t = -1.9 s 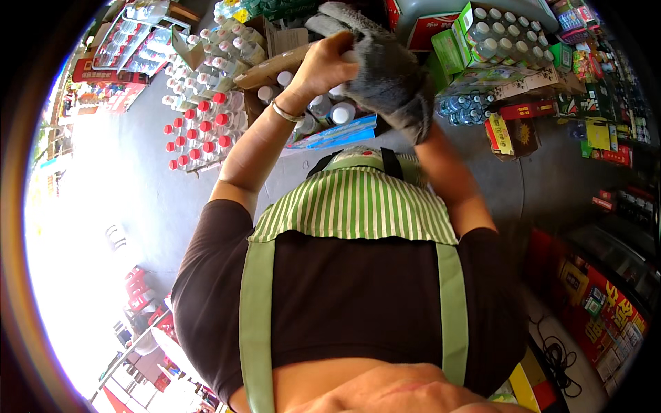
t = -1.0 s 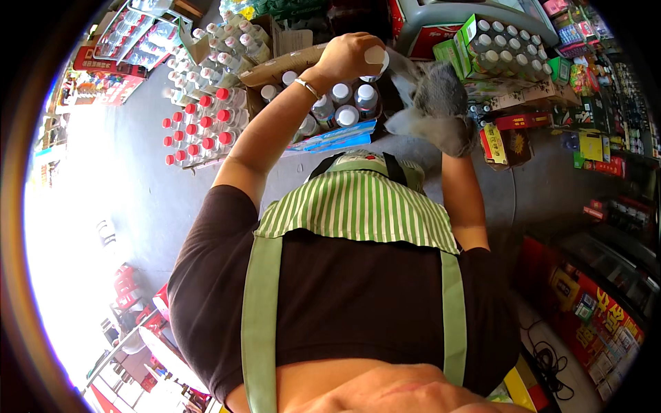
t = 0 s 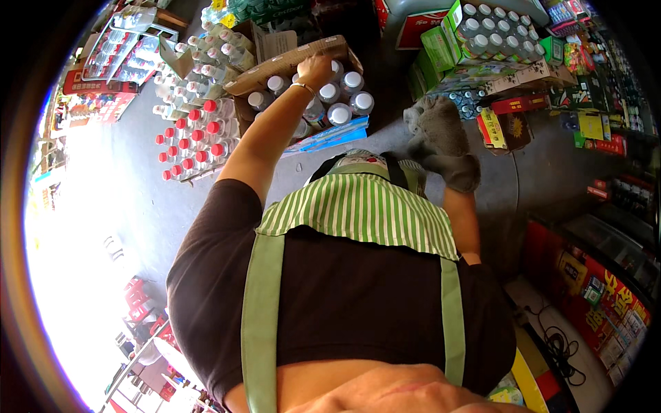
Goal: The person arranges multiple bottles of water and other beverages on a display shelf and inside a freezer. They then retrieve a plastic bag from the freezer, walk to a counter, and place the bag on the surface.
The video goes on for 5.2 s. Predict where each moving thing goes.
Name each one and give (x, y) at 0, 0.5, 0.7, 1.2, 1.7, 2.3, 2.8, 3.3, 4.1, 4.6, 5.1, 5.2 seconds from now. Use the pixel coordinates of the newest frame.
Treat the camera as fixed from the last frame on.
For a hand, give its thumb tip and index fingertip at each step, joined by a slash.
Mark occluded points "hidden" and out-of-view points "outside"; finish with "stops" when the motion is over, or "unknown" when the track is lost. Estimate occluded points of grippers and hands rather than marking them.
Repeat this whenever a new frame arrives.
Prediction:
grey cleaning cloth: (441, 139) (406, 98) (354, 76) (402, 98) (416, 86) (454, 174) (441, 159) (431, 174) (530, 172) (534, 145) (528, 51) (528, 53)
white-capped bottle with pale label: (334, 70) (325, 57) (311, 45) (325, 54) (332, 53) (334, 67) (335, 67) (335, 67) hidden hidden hidden hidden
white-capped bottle with green-yellow label: (478, 44) (478, 44) (478, 44) (478, 44) (478, 44) (478, 44) (478, 44) (478, 44) (478, 44) (474, 45) (528, 29) (533, 28)
left hand: (334, 73)/(331, 58) (325, 51)/(311, 40) (320, 51)/(313, 39) (337, 52)/(316, 35) (341, 53)/(331, 35) (338, 69)/(332, 59) (339, 110)/(340, 98) (333, 116)/(340, 100) (452, 88)/(448, 80) (476, 52)/(465, 34) (519, 36)/(517, 23) (532, 22)/(527, 7)
right hand: (425, 132)/(428, 125) (371, 86)/(374, 79) (322, 69)/(323, 52) (379, 82)/(379, 67) (401, 79)/(403, 69) (444, 166)/(447, 164) (419, 152)/(427, 145) (405, 165)/(411, 154) (514, 154)/(516, 148) (522, 120)/(528, 118) (513, 44)/(519, 34) (511, 38)/(516, 28)

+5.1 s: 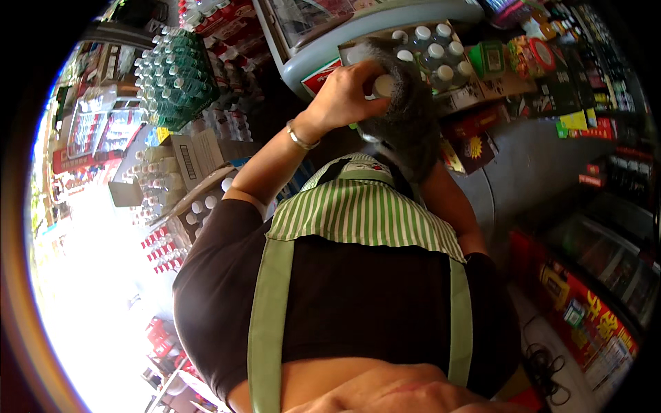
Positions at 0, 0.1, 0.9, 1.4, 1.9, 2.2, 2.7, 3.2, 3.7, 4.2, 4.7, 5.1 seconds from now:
grey cleaning cloth: (407, 112) (409, 114) (444, 110) (464, 103) (459, 121) (496, 152) (490, 173) (483, 162) (452, 130) (453, 123) (487, 174) (493, 177)
white-capped bottle with green-yellow label: (380, 95) (380, 96) (422, 54) (437, 89) (370, 95) (369, 97) (371, 100) (380, 109) stops
white-capped bottle with green-yellow label: (389, 91) (389, 91) (389, 91) (389, 91) (389, 91) (389, 91) (389, 91) (401, 91) (437, 101) (437, 108) (403, 92) (406, 98)
left hand: (381, 103)/(380, 78) (371, 93)/(372, 56) (418, 142)/(374, 71) (419, 94)/(393, 55) (353, 91)/(333, 81) (369, 93)/(352, 82) (372, 105)/(366, 86) (405, 94)/(395, 76) (426, 98)/(418, 76) (426, 112)/(438, 87) (396, 95)/(399, 78) (407, 92)/(406, 71)
right hand: (383, 109)/(387, 94) (382, 99)/(384, 83) (416, 97)/(417, 79) (443, 98)/(445, 79) (443, 122)/(448, 103) (470, 144)/(477, 126) (476, 180)/(487, 162) (461, 156)/(477, 135) (416, 118)/(425, 97) (433, 107)/(436, 100) (473, 166)/(473, 156) (475, 171)/(477, 156)

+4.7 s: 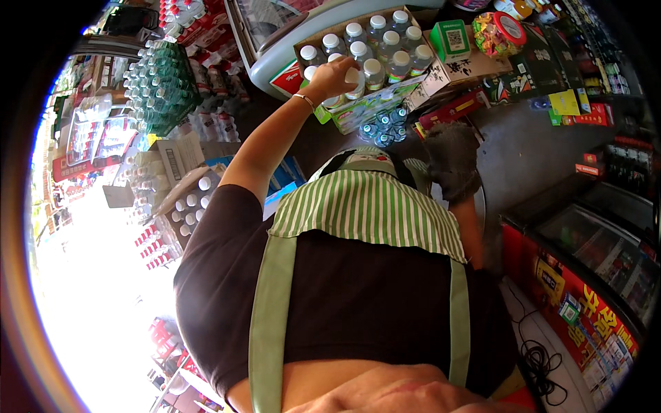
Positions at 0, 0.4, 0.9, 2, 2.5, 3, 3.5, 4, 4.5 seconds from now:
grey cleaning cloth: (452, 160) (455, 162) (421, 106) (442, 132) (446, 162) (419, 127) (359, 84) (368, 68) (407, 98)
white-capped bottle with green-yellow label: (373, 72) (376, 75) (396, 75) (382, 68) (372, 73) stops
white-capped bottle with green-yellow label: (312, 74) (312, 74) (312, 74) (312, 74) (314, 73) (317, 71) (309, 59) (320, 80) (303, 55)
left hand: (355, 86)/(357, 69) (370, 82)/(368, 61) (398, 84)/(394, 63) (388, 75)/(387, 55) (346, 68)/(340, 54) (316, 72)/(309, 58) (305, 63)/(295, 47) (328, 62)/(325, 35) (306, 55)/(299, 38)
right hand: (437, 153)/(436, 141) (434, 157)/(434, 140) (391, 93)/(396, 70) (426, 134)/(428, 118) (431, 161)/(432, 148) (400, 125)/(403, 107) (316, 74)/(318, 47) (340, 76)/(331, 58) (380, 91)/(382, 74)

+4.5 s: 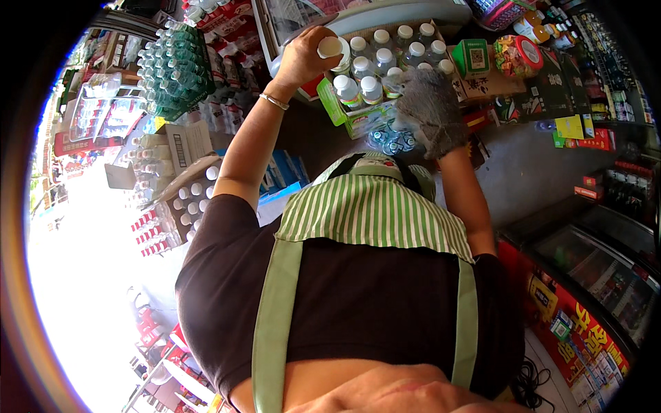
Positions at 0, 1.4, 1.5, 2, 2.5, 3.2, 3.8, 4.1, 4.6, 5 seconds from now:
grey cleaning cloth: (431, 109) (444, 137) (440, 126) (412, 95) (425, 74) (452, 138) (454, 146) (411, 84) (405, 108) (407, 64)
white-capped bottle with green-yellow label: (335, 54) (341, 78) stops
white-capped bottle with green-yellow label: (362, 67) (366, 65) (366, 60) (375, 58) (382, 55) (365, 62) (362, 68) stops
white-capped bottle with green-yellow label: hidden hidden hidden hidden hidden hidden (339, 58) (349, 44) (365, 56) (364, 45)
left hand: (339, 54)/(334, 36) (368, 67)/(362, 51) (371, 59)/(362, 44) (370, 50)/(362, 36) (392, 62)/(395, 35) (370, 67)/(364, 50) (337, 58)/(338, 49) (343, 37)/(345, 18) (357, 45)/(360, 20) (368, 46)/(369, 3)
right hand: (406, 100)/(409, 84) (423, 129)/(433, 108) (415, 118)/(425, 95) (371, 80)/(389, 48) (403, 71)/(402, 50) (438, 119)/(441, 114) (444, 138)/(449, 121) (385, 87)/(392, 58) (379, 94)/(388, 72) (380, 53)/(386, 31)

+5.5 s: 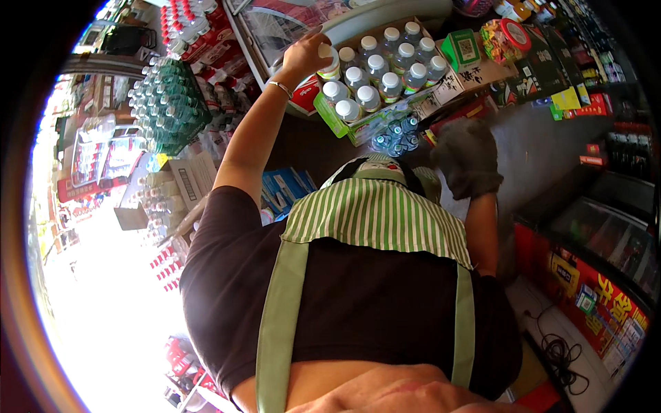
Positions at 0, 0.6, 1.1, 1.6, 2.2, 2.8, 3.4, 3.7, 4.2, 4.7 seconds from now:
grey cleaning cloth: (467, 157) (470, 145) (423, 61) (449, 84) (475, 116) (497, 152) (462, 91) (405, 82) (449, 96) (458, 90)
white-capped bottle with green-yellow label: (377, 66) (378, 67) (395, 36) (410, 43) (386, 59) (377, 66) stops
white-capped bottle with green-yellow label: (348, 58) (348, 58) hidden hidden hidden (349, 58) (355, 46) (359, 61) (394, 47) (371, 37)
left hand: (331, 59)/(329, 44) (380, 72)/(380, 56) (390, 49)/(387, 33) (404, 49)/(405, 27) (389, 60)/(384, 42) (363, 56)/(352, 46) (358, 42)/(340, 30) (375, 62)/(364, 47) (388, 48)/(386, 23) (374, 40)/(379, 14)
right hand: (448, 141)/(452, 126) (443, 131)/(450, 108) (395, 62)/(403, 27) (418, 71)/(417, 58) (467, 108)/(468, 97) (474, 139)/(479, 123) (427, 104)/(430, 76) (376, 83)/(380, 51) (425, 70)/(426, 59) (443, 80)/(444, 69)

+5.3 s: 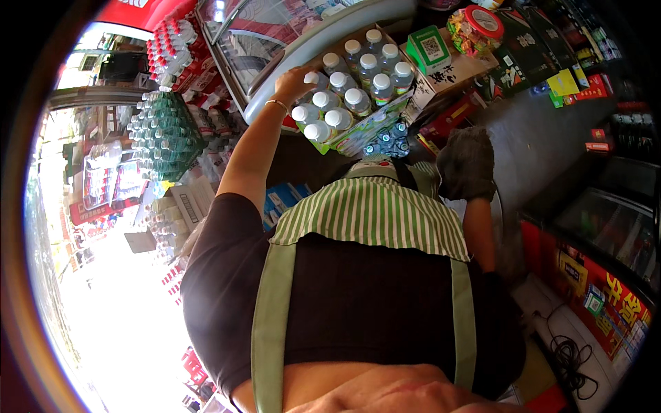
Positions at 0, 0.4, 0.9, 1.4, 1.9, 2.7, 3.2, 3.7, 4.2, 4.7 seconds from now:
grey cleaning cloth: (466, 163) (464, 153) (392, 83) (405, 106) (409, 104) (465, 132) (484, 158) (476, 132) (415, 109) (420, 131)
white-capped bottle with green-yellow label: (334, 64) (333, 64) (332, 52) (332, 63) (370, 105) (319, 45) (336, 66) (336, 62) (336, 62) hidden
white-capped bottle with green-yellow label: (382, 88) (382, 88) (382, 88) (382, 88) (382, 88) (382, 88) (382, 88) (385, 88) (395, 75) (395, 78)
left hand: (315, 86)/(315, 70) (335, 69)/(330, 56) (325, 52)/(315, 39) (328, 63)/(317, 39) (369, 106)/(372, 78) (325, 39)/(316, 22) (337, 71)/(330, 58) (387, 92)/(383, 75) (397, 85)/(388, 65) (391, 85)/(384, 60)
right hand: (454, 151)/(460, 143) (443, 143)/(450, 132) (366, 88)/(361, 65) (389, 87)/(383, 71) (380, 92)/(380, 72) (446, 108)/(451, 95) (481, 139)/(485, 129) (456, 120)/(471, 101) (382, 100)/(399, 70) (394, 106)/(402, 94)

